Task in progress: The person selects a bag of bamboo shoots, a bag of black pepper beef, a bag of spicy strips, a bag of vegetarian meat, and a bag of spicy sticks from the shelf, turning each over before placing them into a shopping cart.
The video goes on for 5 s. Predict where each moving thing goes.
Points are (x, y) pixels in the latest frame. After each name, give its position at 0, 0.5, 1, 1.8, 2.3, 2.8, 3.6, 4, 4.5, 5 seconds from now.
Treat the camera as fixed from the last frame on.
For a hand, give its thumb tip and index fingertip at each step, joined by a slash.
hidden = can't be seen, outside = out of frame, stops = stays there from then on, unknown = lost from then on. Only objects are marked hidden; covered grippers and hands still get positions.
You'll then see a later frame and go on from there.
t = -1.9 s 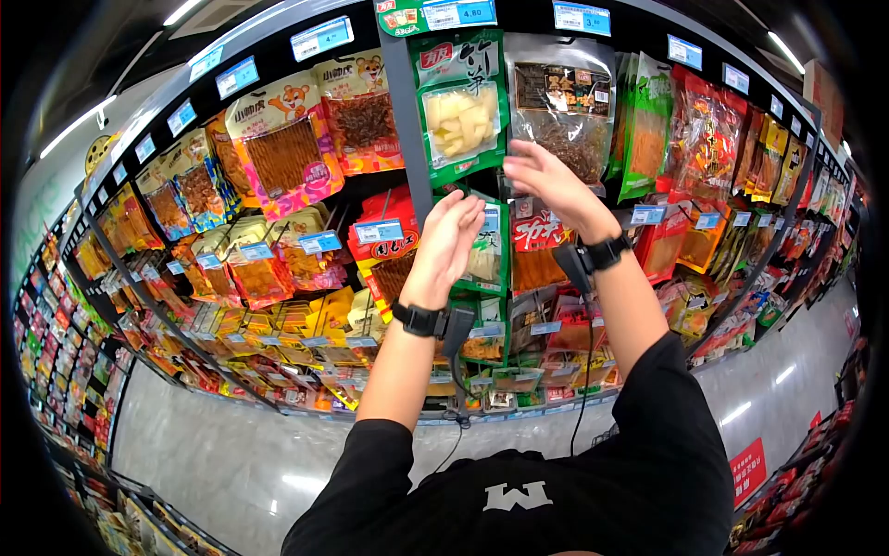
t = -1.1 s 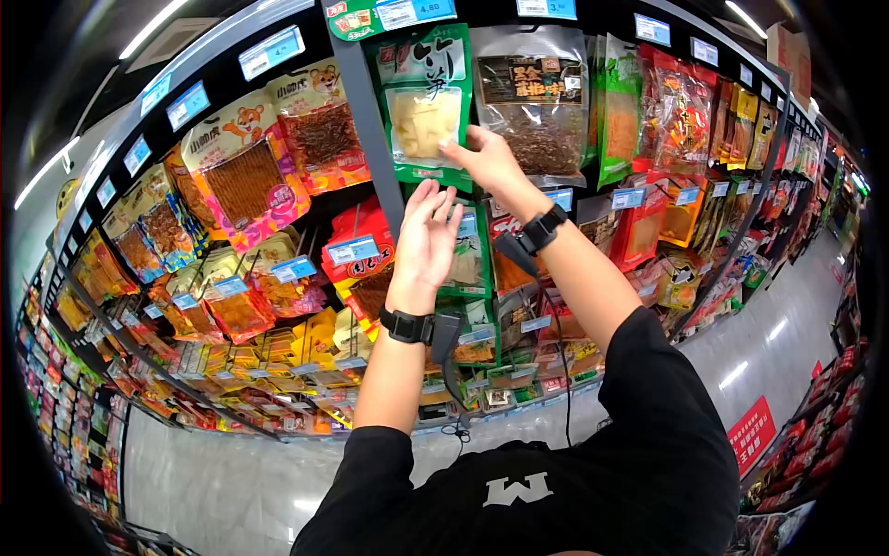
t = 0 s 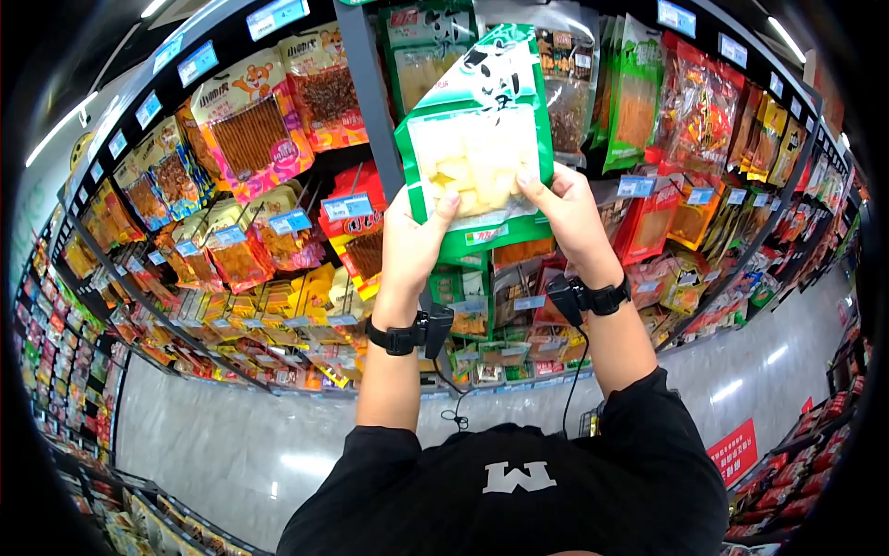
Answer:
green bag of bamboo shoots: (476, 147) (525, 284) (550, 325) (574, 316) (610, 324) (593, 326) (641, 318) (693, 329) (701, 360) (704, 463)
left hand: (459, 189)/(449, 169) (484, 264)/(473, 242) (513, 305)/(506, 298) (569, 335)/(561, 327) (567, 332)/(550, 296) (569, 342)/(565, 323) (616, 344)/(612, 319) (670, 347)/(673, 326) (687, 370)/(690, 356) (668, 470)/(678, 464)
right hand: (520, 171)/(509, 164) (554, 300)/(548, 294) (581, 339)/(573, 335) (592, 338)/(614, 305) (621, 335)/(612, 319) (612, 342)/(605, 331) (654, 352)/(651, 340) (697, 368)/(697, 358) (708, 388)/(708, 382) (686, 461)/(691, 463)

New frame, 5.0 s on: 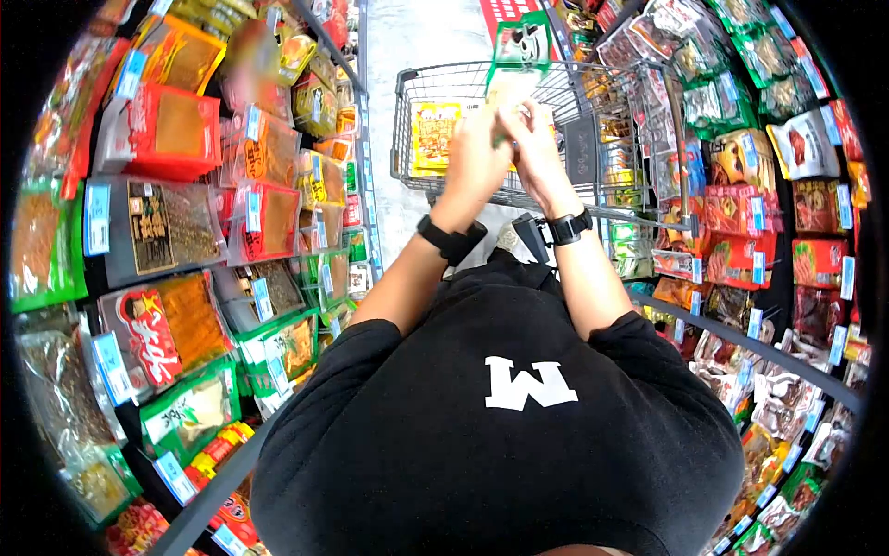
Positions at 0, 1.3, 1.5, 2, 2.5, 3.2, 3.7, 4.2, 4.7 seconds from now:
green bag of bamboo shoots: (517, 72) (475, 96) (460, 104) (449, 97) (444, 88) (453, 54) stops
left hand: (508, 133)/(504, 115) (458, 112)/(450, 104) (447, 121)/(439, 114) (434, 112)/(429, 105) (429, 109)/(423, 99) (404, 55)/(403, 51) (404, 231)/(406, 236) (422, 295)/(410, 299) (345, 373)/(330, 380)
right hand: (505, 107)/(509, 92) (488, 101)/(485, 101) (471, 111)/(471, 111) (459, 106)/(458, 107) (454, 111)/(464, 107) (438, 83)/(437, 91) (458, 101)/(440, 91) (443, 93)/(441, 80) (283, 134)/(277, 135)

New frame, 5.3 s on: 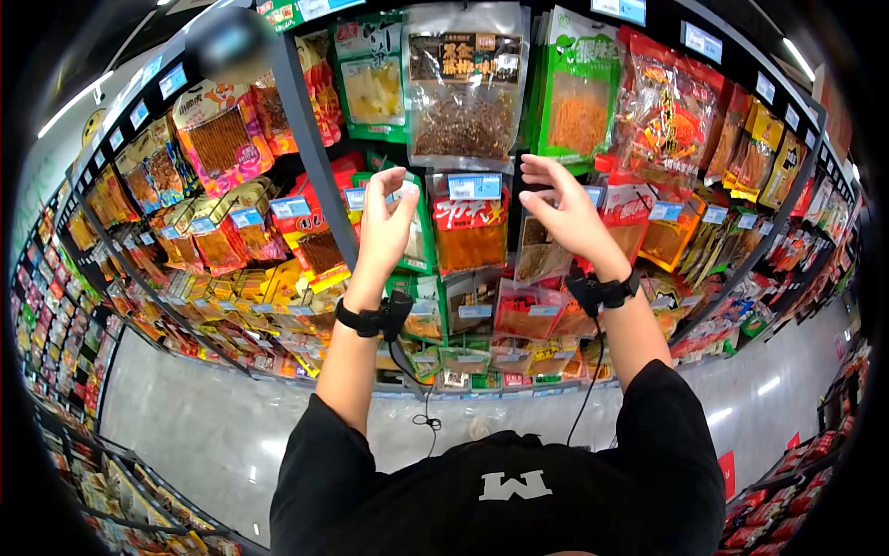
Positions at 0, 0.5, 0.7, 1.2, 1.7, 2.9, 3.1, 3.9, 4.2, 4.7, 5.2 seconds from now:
clear bag of dark strips with black and gold label: (465, 86) (466, 85) (466, 87) (464, 93) (473, 208) (595, 285) (611, 292) (690, 341) (713, 358) (747, 389) (760, 410)
left hand: (415, 186)/(403, 169) (435, 137)/(403, 128) (436, 135)/(414, 132) (438, 148)/(414, 146) (446, 266)/(428, 255) (545, 345)/(542, 317) (563, 349)/(566, 327) (648, 377)/(647, 388) (672, 389)/(672, 391) (712, 423)/(711, 410) (729, 431)/(730, 421)
right hand: (525, 190)/(526, 158) (497, 146)/(517, 122) (502, 136)/(508, 121) (529, 141)/(531, 120) (542, 262)/(538, 242) (625, 360)/(625, 347) (638, 365)/(637, 352) (698, 397)/(695, 385) (712, 409)/(710, 397) (738, 435)/(738, 424) (748, 455)/(747, 446)

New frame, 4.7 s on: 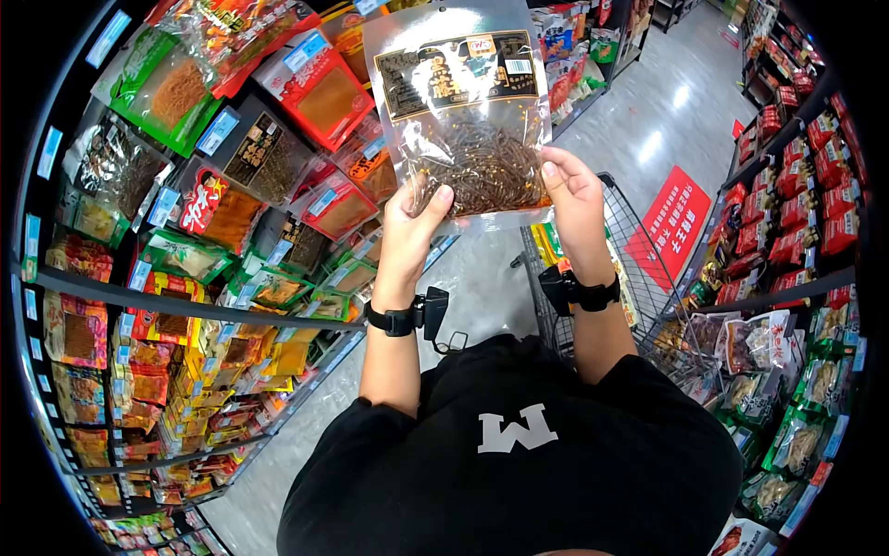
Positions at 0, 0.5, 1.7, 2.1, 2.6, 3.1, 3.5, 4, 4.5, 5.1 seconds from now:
clear bag of dark strips with black and gold label: (463, 111) (546, 114) (693, 210) (735, 237) (731, 283) (701, 294) (657, 292) (605, 314) (609, 316) (618, 312)
left hand: (448, 183)/(452, 168) (522, 165)/(525, 153) (634, 201)/(643, 206) (680, 229)/(689, 225) (708, 301)/(706, 291) (672, 288)/(674, 262) (637, 294)/(635, 296) (587, 315)/(583, 313) (596, 309)/(594, 303) (593, 309)/(597, 301)
right hand: (543, 161)/(534, 149) (604, 171)/(597, 161) (683, 259)/(695, 240) (712, 282)/(731, 260) (702, 317)/(723, 304) (689, 323)/(686, 314) (649, 311)/(646, 310) (587, 328)/(585, 330) (593, 333)/(593, 339) (603, 329)/(617, 336)

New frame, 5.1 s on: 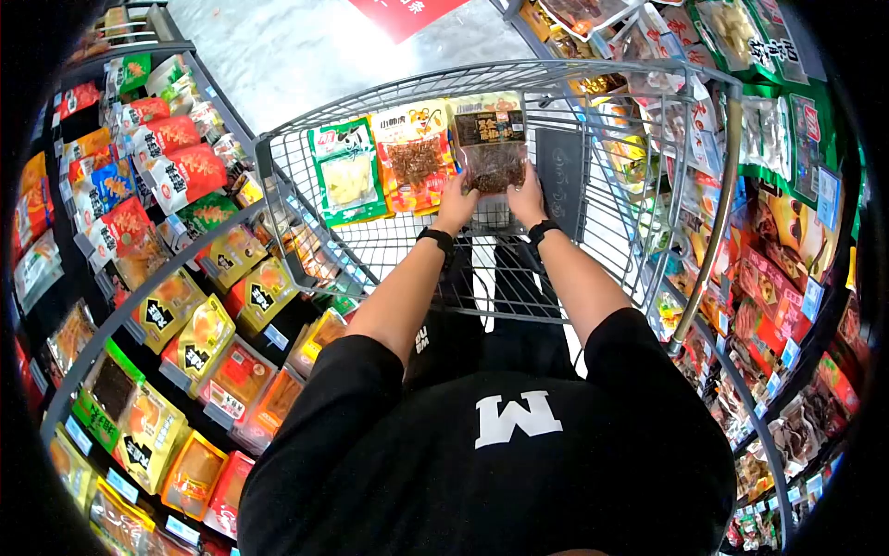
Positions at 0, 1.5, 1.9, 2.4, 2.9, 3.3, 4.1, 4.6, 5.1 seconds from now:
clear bag of dark strips with black and gold label: (492, 147) (479, 192) stops
left hand: (475, 188)/(464, 170) (415, 399)/(425, 398) (442, 404)/(443, 404) (485, 401)/(488, 397) (500, 413)/(505, 405) (466, 425)/(469, 416) outside outside outside
right hand: (511, 179)/(528, 155) (462, 277)/(451, 267) (461, 246)/(448, 238) (400, 212)/(400, 209) (348, 213)/(357, 216) (352, 230)/(346, 223) (242, 519)/(239, 521) outside outside

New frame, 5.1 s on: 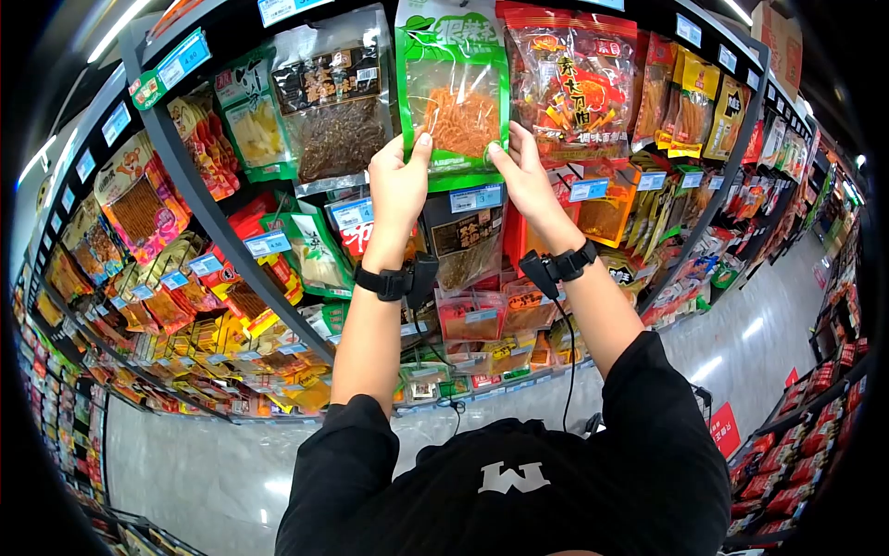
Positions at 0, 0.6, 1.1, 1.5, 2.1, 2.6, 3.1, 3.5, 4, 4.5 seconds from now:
bright green bag of orange spicy strips: (453, 95) (473, 98) (501, 83) (523, 186) (619, 230) (653, 249) (651, 263) (659, 259) (691, 255) (686, 270)
left hand: (428, 132)/(428, 129) (418, 137)/(430, 132) (444, 120)/(447, 112) (488, 240)/(484, 228) (568, 260)/(583, 261) (636, 300)/(628, 288) (632, 315)/(624, 305) (642, 325)/(642, 320) (668, 349)/(680, 304) (656, 315)/(649, 294)
right hand: (491, 145)/(508, 122) (525, 142)/(524, 125) (570, 130)/(559, 116) (576, 242)/(570, 221) (668, 277)/(646, 271) (690, 284)/(672, 281) (688, 297)/(673, 303) (694, 304)/(678, 313) (674, 318)/(671, 296) (698, 319)/(692, 309)

